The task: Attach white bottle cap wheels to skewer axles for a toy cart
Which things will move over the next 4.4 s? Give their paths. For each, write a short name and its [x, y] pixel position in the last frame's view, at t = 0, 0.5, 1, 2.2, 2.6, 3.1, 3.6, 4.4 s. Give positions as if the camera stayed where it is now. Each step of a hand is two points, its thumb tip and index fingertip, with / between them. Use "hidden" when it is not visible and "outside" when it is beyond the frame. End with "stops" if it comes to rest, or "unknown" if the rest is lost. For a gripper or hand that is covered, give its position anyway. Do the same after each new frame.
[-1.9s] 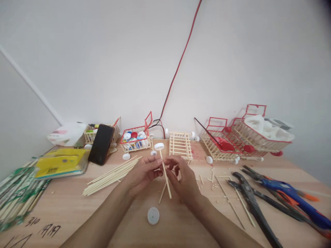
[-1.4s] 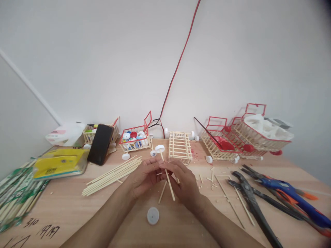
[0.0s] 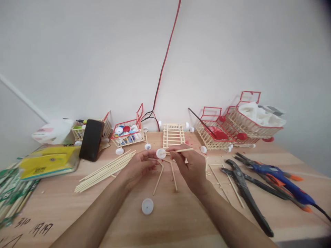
skewer axle with white cap wheel: [175, 152] [170, 152] [169, 157] [169, 159] [168, 159] [170, 156] [169, 156] [182, 146]
white bottle cap: [147, 206] [147, 206] [147, 206] [147, 206] [146, 197] [145, 148] [142, 153] hidden
left hand: [160, 163]/[161, 154] [156, 164]/[160, 151] [157, 156]/[160, 151] [149, 215]/[150, 189] [147, 202]/[149, 195] [149, 156]/[148, 144] [147, 154]/[148, 147] [161, 176]/[157, 185]
right hand: [172, 152]/[167, 152] [168, 152]/[171, 160] [167, 151]/[171, 161] [169, 153]/[172, 162] [168, 153]/[171, 163] [168, 153]/[167, 161] [168, 152]/[166, 160] [184, 136]/[181, 140]

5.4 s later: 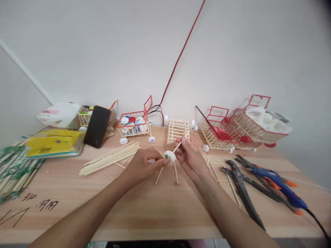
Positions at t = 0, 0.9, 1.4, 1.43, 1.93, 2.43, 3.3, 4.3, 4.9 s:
skewer axle with white cap wheel: [176, 147] [177, 148] [179, 145] [180, 145] [177, 149] [175, 152] [176, 156] stops
short wooden stick: [159, 174] [159, 174] [159, 174] [159, 174] [159, 174] [165, 172] hidden [171, 176] [171, 176]
left hand: [168, 161]/[164, 167] [167, 159]/[162, 169] [164, 154]/[163, 165] [163, 152]/[163, 163] [164, 167]/[152, 174] [166, 179]/[159, 179] unknown
right hand: [183, 137]/[178, 141] [181, 138]/[176, 141] [184, 136]/[179, 141] [185, 136]/[179, 140] [176, 144]/[180, 154] [174, 146]/[178, 155] [174, 149]/[179, 159] [174, 152]/[179, 159] [175, 157]/[175, 159]

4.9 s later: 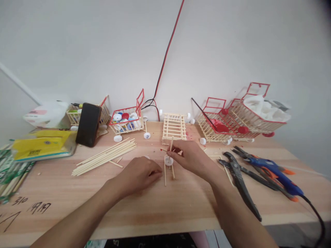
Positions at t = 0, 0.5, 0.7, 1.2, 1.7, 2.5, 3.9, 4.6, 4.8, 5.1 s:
skewer axle with white cap wheel: [170, 151] [173, 148] [175, 142] [173, 142] [168, 146] [166, 150] [175, 144] [154, 161] stops
left hand: [160, 174]/[162, 177] [158, 164]/[162, 164] [159, 160]/[161, 149] [159, 155]/[166, 152] [160, 156]/[167, 152] [160, 157]/[166, 156] [156, 149]/[161, 155] [154, 149]/[155, 153] [152, 147]/[152, 150] [157, 150]/[155, 157]
right hand: [169, 152]/[170, 155] [171, 148]/[174, 153] [171, 144]/[174, 150] [169, 145]/[168, 149] [166, 148]/[168, 153] [164, 150]/[167, 156] [170, 145]/[163, 143] [156, 157]/[143, 154] [157, 157]/[144, 153] [172, 139]/[167, 132]

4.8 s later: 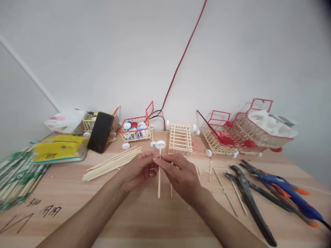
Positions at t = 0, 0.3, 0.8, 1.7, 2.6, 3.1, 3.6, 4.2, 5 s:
skewer axle with white cap wheel: [160, 169] [161, 172] [161, 174] [161, 172] [163, 169] [167, 160] [166, 165] [166, 166] [167, 176]
left hand: [162, 156]/[161, 160] [166, 160]/[164, 167] [170, 165]/[165, 170] [170, 163]/[166, 171] [166, 161]/[169, 164] [163, 158]/[163, 145] [163, 157]/[164, 149] [164, 157]/[164, 151] [158, 150]/[165, 148]
right hand: [166, 167]/[154, 162] [181, 150]/[175, 142] [172, 153]/[167, 144] [178, 149]/[169, 143] [167, 157]/[160, 158] [166, 158]/[163, 161] [163, 161]/[161, 166] stops

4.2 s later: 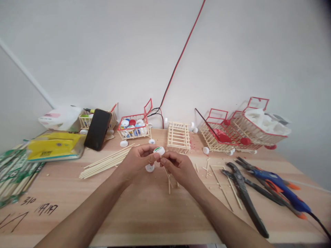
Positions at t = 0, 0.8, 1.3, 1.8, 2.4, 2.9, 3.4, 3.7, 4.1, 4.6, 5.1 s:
skewer axle with white cap wheel: [164, 163] [166, 173] [172, 174] [176, 174] [167, 175] [166, 176] [167, 177] [170, 171] [166, 172] [160, 174] [158, 174]
white bottle cap: [150, 167] [150, 167] [150, 167] [150, 167] [150, 167] [150, 167] [150, 167] [150, 167] [149, 166] [139, 147] [133, 139]
left hand: [162, 154]/[162, 149] [156, 147]/[163, 145] [154, 145]/[158, 145] [148, 139]/[145, 150] [156, 147]/[162, 144] [157, 151]/[164, 148] [155, 148]/[162, 145] [154, 146]/[155, 144] [149, 169]/[152, 166] [143, 147]/[142, 146] [138, 139]/[137, 135]
right hand: [161, 159]/[159, 164] [161, 158]/[159, 164] [165, 153]/[162, 160] [168, 153]/[164, 158] [161, 156]/[161, 166] [160, 158]/[160, 167] [161, 158]/[160, 167] [166, 152]/[163, 159] [164, 154]/[162, 161] [158, 159]/[157, 165] [155, 159]/[157, 165]

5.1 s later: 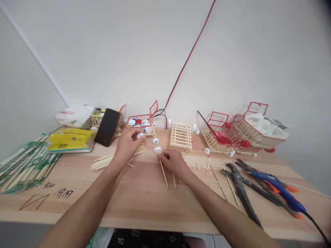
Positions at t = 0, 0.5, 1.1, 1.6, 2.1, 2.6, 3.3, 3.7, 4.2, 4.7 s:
skewer axle with white cap wheel: [162, 167] [161, 167] [161, 167] [159, 168] [155, 174] stops
white bottle cap: [140, 136] [140, 134] [143, 135] [147, 136] [150, 136] [162, 146] [164, 145] [167, 146] [177, 137] [178, 143]
left hand: [144, 136]/[144, 133] [145, 134]/[143, 129] [147, 138]/[146, 131] [150, 139]/[150, 131] [153, 140]/[153, 131] [165, 151]/[165, 139] [166, 151]/[167, 141] [168, 151]/[169, 142] [170, 134]/[177, 139] [173, 140]/[184, 148]
right hand: [159, 155]/[160, 162] [158, 155]/[161, 162] [159, 156]/[161, 162] [159, 156]/[162, 163] [165, 151]/[165, 157] [165, 146]/[164, 151] [167, 144]/[167, 151] [170, 144]/[169, 153] [184, 139]/[181, 135] [176, 146]/[172, 140]

